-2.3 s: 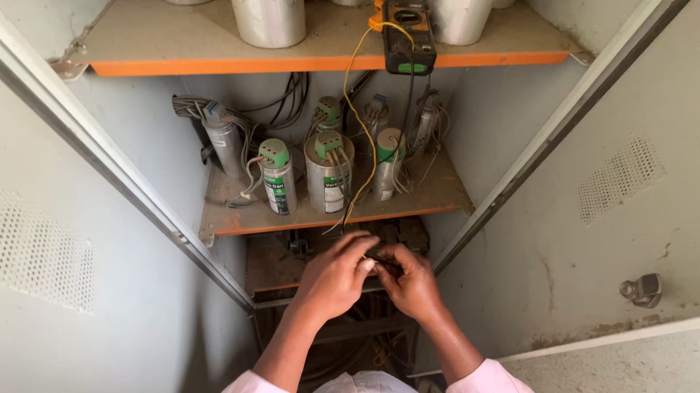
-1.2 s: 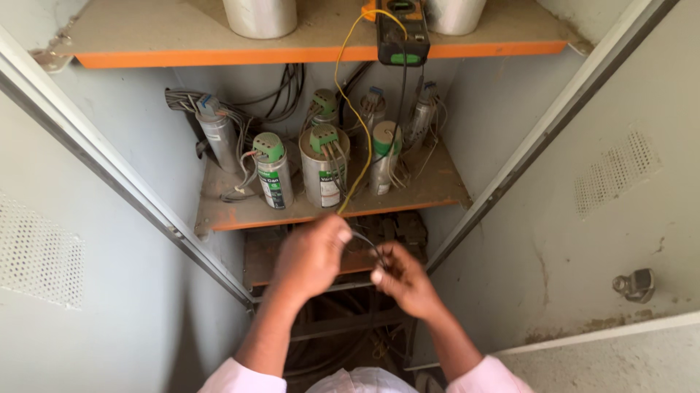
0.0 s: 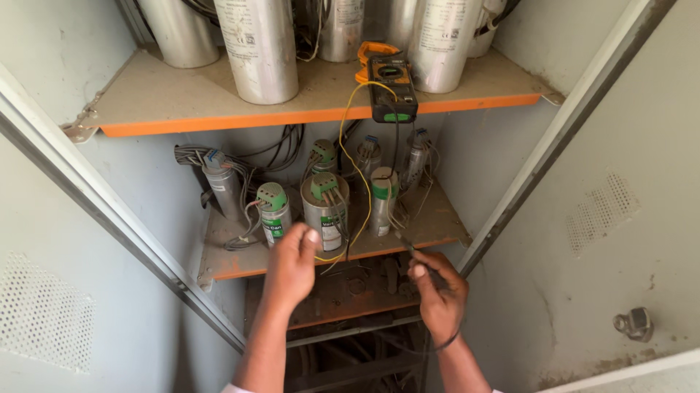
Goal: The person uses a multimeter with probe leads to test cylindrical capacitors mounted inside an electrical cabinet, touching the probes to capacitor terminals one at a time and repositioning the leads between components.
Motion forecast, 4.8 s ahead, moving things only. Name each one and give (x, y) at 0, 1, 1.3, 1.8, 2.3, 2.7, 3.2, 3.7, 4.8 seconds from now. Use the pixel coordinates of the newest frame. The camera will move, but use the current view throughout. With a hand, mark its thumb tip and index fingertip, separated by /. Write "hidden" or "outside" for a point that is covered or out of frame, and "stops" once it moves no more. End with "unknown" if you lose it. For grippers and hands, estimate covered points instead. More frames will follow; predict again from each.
yellow test lead: (365, 186) (347, 168) (337, 176) (340, 163) (350, 164) (348, 159) (339, 165) stops
black test probe lead: (410, 249) (362, 297) (353, 308) (412, 250) (431, 239) (401, 212) (386, 211) (382, 202) (380, 205)
left hand: (317, 232)/(316, 241) (325, 227)/(326, 217) (302, 169)/(301, 166) (303, 192)/(306, 185) (309, 186)/(314, 182) (308, 192)/(312, 186) (309, 192)/(311, 186) (310, 187)/(311, 182) (314, 184)/(330, 177)
right hand: (418, 269)/(415, 257) (364, 229)/(359, 215) (369, 196)/(365, 189) (377, 180)/(372, 183) (396, 169)/(395, 180) (356, 166)/(358, 174) (338, 168)/(342, 170) stops

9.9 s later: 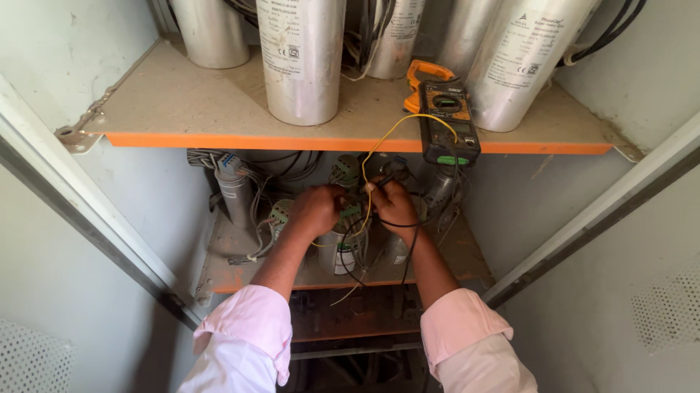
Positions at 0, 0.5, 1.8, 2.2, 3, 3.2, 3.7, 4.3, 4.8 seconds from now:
orange and black clamp multimeter: (445, 114) (445, 114) (439, 116) (497, 166) (469, 262) (455, 259) (438, 262) (443, 253) (443, 253)
yellow test lead: (366, 183) (365, 182) (366, 192) (383, 247) (365, 284) (357, 284) (339, 291) stops
black test probe lead: (413, 238) (412, 237) (405, 257) (415, 240) (413, 252) (412, 252) (408, 249) (367, 251) (371, 253)
left hand: (340, 201)/(345, 196) (350, 213)/(350, 205) (339, 210)/(344, 204) (340, 210)/(343, 204) (348, 227)/(353, 217) (347, 230)/(351, 225) (348, 236)/(352, 230) (350, 245)/(352, 239) (351, 245)/(352, 239)
right hand: (369, 185)/(366, 192) (366, 186)/(367, 191) (411, 116)/(476, 85) (481, 212)/(550, 168) (445, 265)/(474, 279) (437, 261)/(473, 272) (465, 249)/(479, 248) (366, 250)/(367, 244) (369, 249)/(375, 248)

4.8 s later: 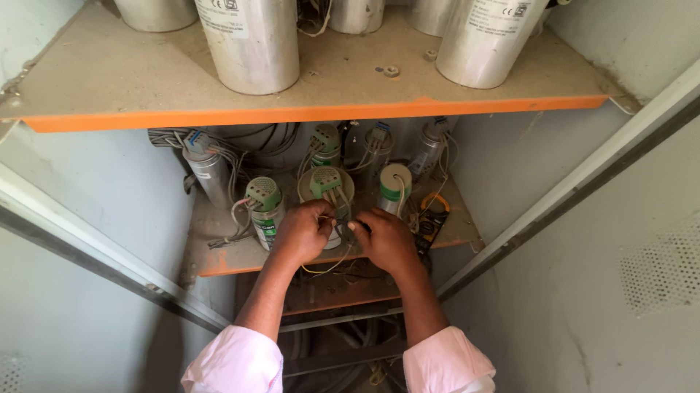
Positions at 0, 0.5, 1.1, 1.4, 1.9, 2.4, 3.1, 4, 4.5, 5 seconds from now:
yellow test lead: (326, 271) (328, 269) (316, 281) (317, 280) (343, 247) (324, 218) (318, 217) (319, 209) (317, 208) (314, 215)
black test probe lead: (353, 228) (363, 238) (360, 232) (366, 222) (363, 252) (383, 245) (367, 237) (370, 219) (357, 221) (342, 216)
left hand: (332, 221)/(333, 215) (323, 214)/(327, 211) (346, 225)/(336, 223) (346, 225)/(346, 221) (351, 216)/(348, 197) (319, 180)/(321, 175) (310, 175)/(317, 171) (314, 179)/(326, 169) (307, 184)/(311, 180) (316, 179)/(322, 172)
right hand: (351, 224)/(358, 222) (367, 224)/(370, 214) (350, 227)/(359, 217) (361, 219)/(364, 213) (368, 198)/(366, 200) (374, 186)/(378, 174) (375, 167)/(372, 159) (336, 160)/(343, 160) (329, 163)/(343, 173) (327, 165)/(338, 169)

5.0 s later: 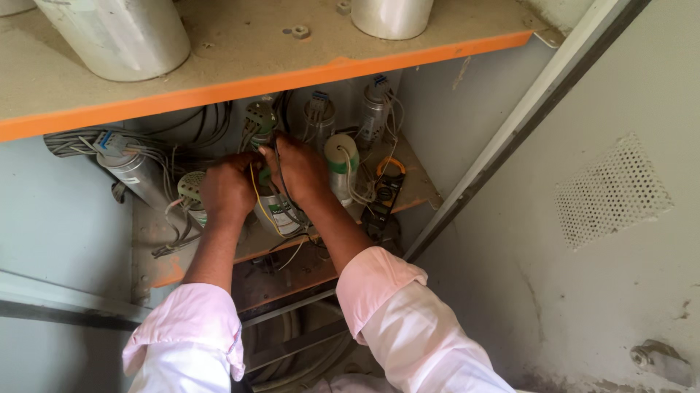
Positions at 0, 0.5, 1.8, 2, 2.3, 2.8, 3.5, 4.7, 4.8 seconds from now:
yellow test lead: (260, 203) (262, 204) (264, 204) (265, 204) (265, 201) (249, 196) (264, 190) (217, 211) (219, 210)
black test probe lead: (289, 199) (293, 202) (299, 197) (300, 197) (299, 194) (307, 191) (311, 184) (257, 210) (258, 210)
left hand: (254, 164)/(259, 155) (251, 168)/(260, 157) (250, 170)/(261, 156) (249, 172)/(262, 157) (251, 174)/(264, 157) (234, 160)/(236, 150) (257, 155)/(262, 147) (166, 186)/(176, 173) (164, 185)/(177, 174)
right hand: (262, 148)/(276, 149) (264, 148)/(283, 151) (270, 143)/(279, 137) (269, 143)/(279, 140) (268, 145)/(282, 143) (269, 144)/(279, 144) (283, 140)/(291, 138) (209, 164)/(212, 159) (214, 165)/(218, 159)

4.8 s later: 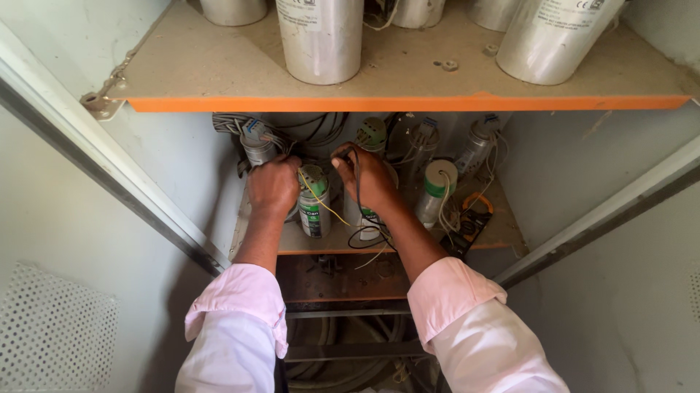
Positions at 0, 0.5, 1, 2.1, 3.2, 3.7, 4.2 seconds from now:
black test probe lead: (360, 210) (354, 210) (351, 211) (344, 209) (357, 207) (348, 208) (349, 210)
right hand: (336, 162)/(339, 158) (327, 161)/(330, 159) (322, 162)/(323, 158) (313, 170)/(312, 165) (321, 167)/(324, 163) (317, 173)/(321, 169) (316, 172)/(319, 167)

